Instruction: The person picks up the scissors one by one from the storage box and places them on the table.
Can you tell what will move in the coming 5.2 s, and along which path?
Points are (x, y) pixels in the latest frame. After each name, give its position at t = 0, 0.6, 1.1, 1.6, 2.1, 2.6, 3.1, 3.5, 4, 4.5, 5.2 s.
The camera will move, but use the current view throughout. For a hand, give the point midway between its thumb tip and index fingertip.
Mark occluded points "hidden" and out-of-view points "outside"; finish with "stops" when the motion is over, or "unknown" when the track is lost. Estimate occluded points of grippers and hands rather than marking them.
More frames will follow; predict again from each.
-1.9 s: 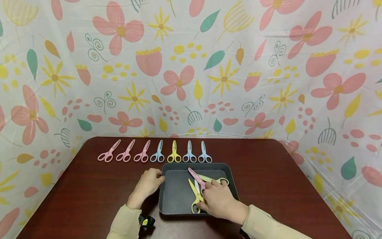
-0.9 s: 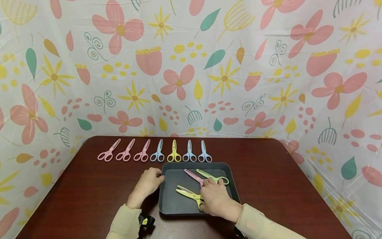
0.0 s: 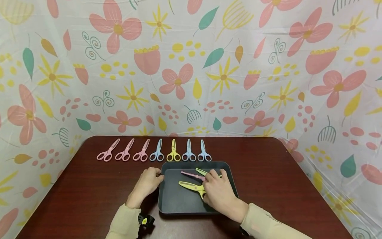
yellow scissors: (197, 189) (197, 183) (203, 173) (212, 158) (222, 148) (223, 145) (223, 148) (223, 150) stops
right hand: (215, 190) (214, 186) (219, 177) (226, 162) (233, 153) (232, 150) (232, 153) (233, 156) (231, 158) stops

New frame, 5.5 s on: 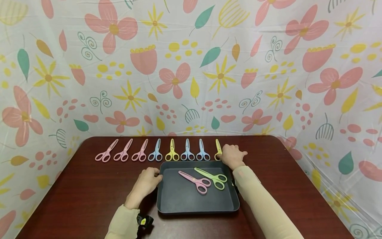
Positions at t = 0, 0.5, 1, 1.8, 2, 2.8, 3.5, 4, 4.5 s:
right hand: (227, 156) (228, 153) (229, 153) (224, 159) (221, 162) (213, 168) (206, 174) (205, 179) (209, 185)

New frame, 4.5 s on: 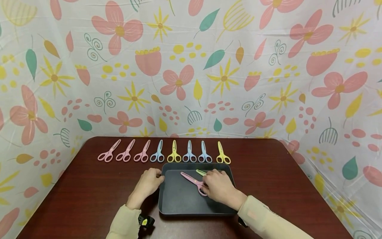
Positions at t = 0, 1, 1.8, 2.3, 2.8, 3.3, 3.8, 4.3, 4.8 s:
pink scissors: (198, 183) (198, 183) (198, 185) (201, 183) (205, 181) (212, 179) (226, 166) (238, 153) (238, 148)
right hand: (210, 187) (210, 190) (214, 191) (216, 188) (221, 187) (226, 187) (239, 175) (248, 163) (247, 155)

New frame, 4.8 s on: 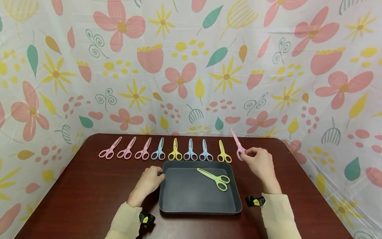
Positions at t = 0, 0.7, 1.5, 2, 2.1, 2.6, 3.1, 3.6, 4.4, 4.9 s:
pink scissors: (240, 147) (260, 150) (249, 151) (246, 151) (246, 151) (243, 155) (240, 153) stops
right hand: (248, 154) (268, 155) (257, 156) (254, 156) (254, 156) (251, 161) (248, 160) (247, 161) (249, 158) (247, 154)

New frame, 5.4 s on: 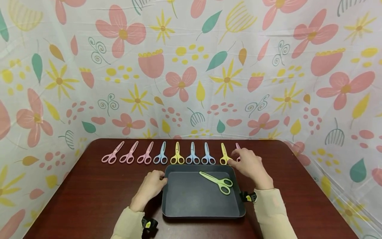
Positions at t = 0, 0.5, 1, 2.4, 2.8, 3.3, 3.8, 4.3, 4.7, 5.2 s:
light green scissors: (217, 181) (217, 181) (217, 181) (217, 181) (217, 181) (220, 179) (228, 166) (242, 159) (252, 157) (259, 156)
right hand: (236, 159) (223, 173) (227, 181) (233, 186) (231, 186) (236, 183) (244, 173) (255, 167) (264, 165) (270, 163)

